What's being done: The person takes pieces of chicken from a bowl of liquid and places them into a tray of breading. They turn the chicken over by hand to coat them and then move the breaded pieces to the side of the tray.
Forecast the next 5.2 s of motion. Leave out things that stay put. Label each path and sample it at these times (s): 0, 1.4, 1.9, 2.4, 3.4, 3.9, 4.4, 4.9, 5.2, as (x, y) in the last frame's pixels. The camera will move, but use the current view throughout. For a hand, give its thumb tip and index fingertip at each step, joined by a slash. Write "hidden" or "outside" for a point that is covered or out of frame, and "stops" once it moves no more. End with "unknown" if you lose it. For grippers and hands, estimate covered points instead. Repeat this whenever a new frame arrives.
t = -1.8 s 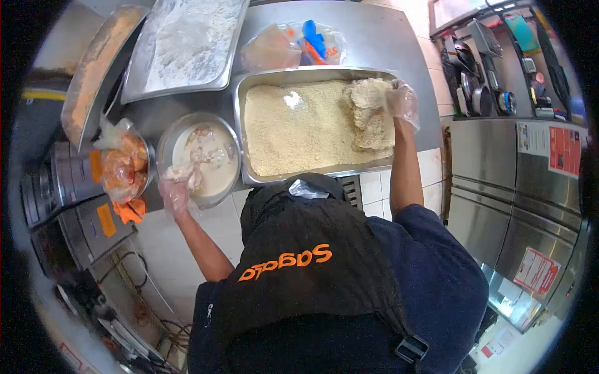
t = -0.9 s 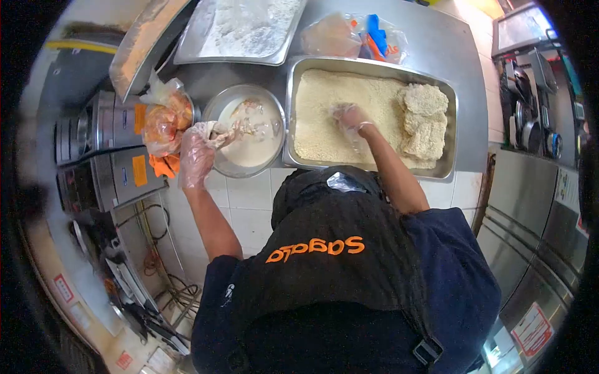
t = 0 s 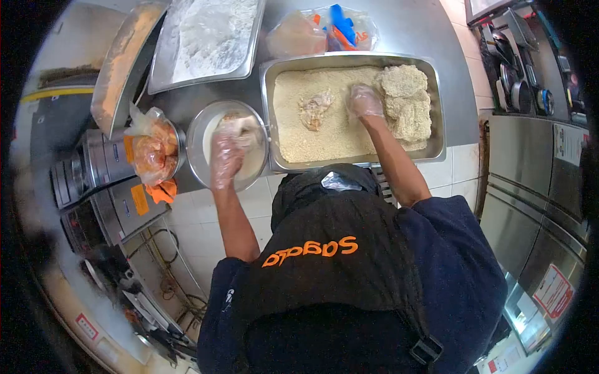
chicken piece: (314, 110) hidden (314, 99) (316, 109) (333, 130) (331, 107) (330, 99) (330, 92) (330, 120)
left hand: (240, 139)/(243, 132) (224, 151)/(225, 147) (217, 150)/(217, 143) (217, 146)/(218, 142) (219, 147)/(225, 143) (220, 145)/(227, 136) (210, 149)/(218, 138) (224, 148)/(226, 142) (230, 151)/(229, 144)
right hand: (351, 95)/(354, 91) (283, 134)/(282, 137) (298, 87)/(319, 82) (297, 102)/(306, 94) (326, 143)/(325, 125) (344, 120)/(342, 114) (298, 140)/(291, 124) (308, 95)/(318, 86) (308, 116)/(310, 103)

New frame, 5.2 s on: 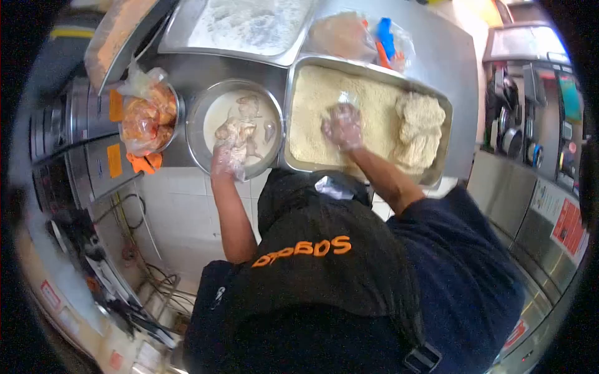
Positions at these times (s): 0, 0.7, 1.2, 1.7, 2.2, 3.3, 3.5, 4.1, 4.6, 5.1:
chicken piece: (342, 126) (341, 128) (378, 121) (424, 119) stops
chicken piece: (236, 136) (226, 130) (222, 128) (217, 134) (208, 135) (332, 110) (332, 110) (332, 110) (327, 98) (334, 108)
left hand: (237, 137)/(236, 127) (216, 129)/(229, 120) (228, 132)/(226, 122) (226, 140)/(219, 125) (221, 147)/(220, 138) (322, 135)/(325, 128) (267, 128)/(265, 119) (265, 143)/(259, 140) (252, 138)/(250, 126) (237, 133)/(241, 125)
right hand: (326, 119)/(330, 106) (334, 130)/(344, 119) (381, 129)/(387, 121) (445, 130)/(450, 128) (307, 116)/(299, 121) (374, 103)/(375, 103) (364, 95)/(368, 94) (360, 131)/(354, 134) (316, 95)/(327, 91) (319, 99)/(327, 94)

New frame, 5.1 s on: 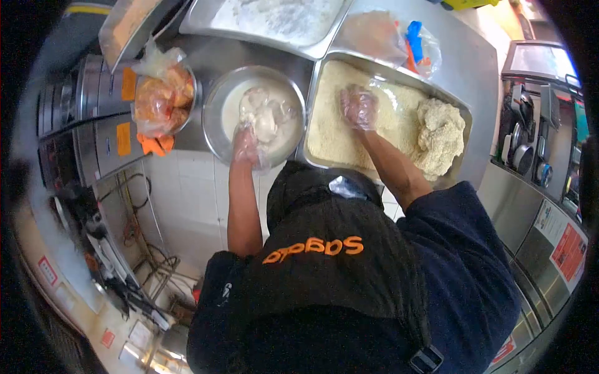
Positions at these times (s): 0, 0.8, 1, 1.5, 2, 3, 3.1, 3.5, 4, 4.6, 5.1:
chicken piece: (357, 106) (359, 130) (374, 106) (375, 114) (356, 111) (369, 115) (368, 129) (372, 132) (370, 115) (374, 117) (385, 119)
chicken piece: (261, 123) (259, 123) (260, 124) (255, 119) (251, 116) (258, 109) (259, 109) (260, 116) (259, 124) (251, 121) (246, 123)
left hand: (255, 121)/(260, 114) (250, 121)/(259, 118) (255, 122)/(262, 116) (263, 125)/(258, 112) (241, 118)/(249, 107) (255, 105)/(263, 101) (255, 110)/(262, 108) (255, 118)/(259, 109) (257, 125)/(255, 109) (248, 121)/(249, 109) (235, 110)/(243, 103)
right hand: (343, 94)/(350, 91) (347, 134)/(353, 125) (362, 123)/(366, 113) (364, 136)/(359, 131) (358, 104)/(362, 96) (357, 104)/(368, 95) (355, 117)/(368, 103) (365, 136)/(365, 126) (373, 146)/(377, 137) (357, 113)/(361, 106) (366, 114)/(377, 106)

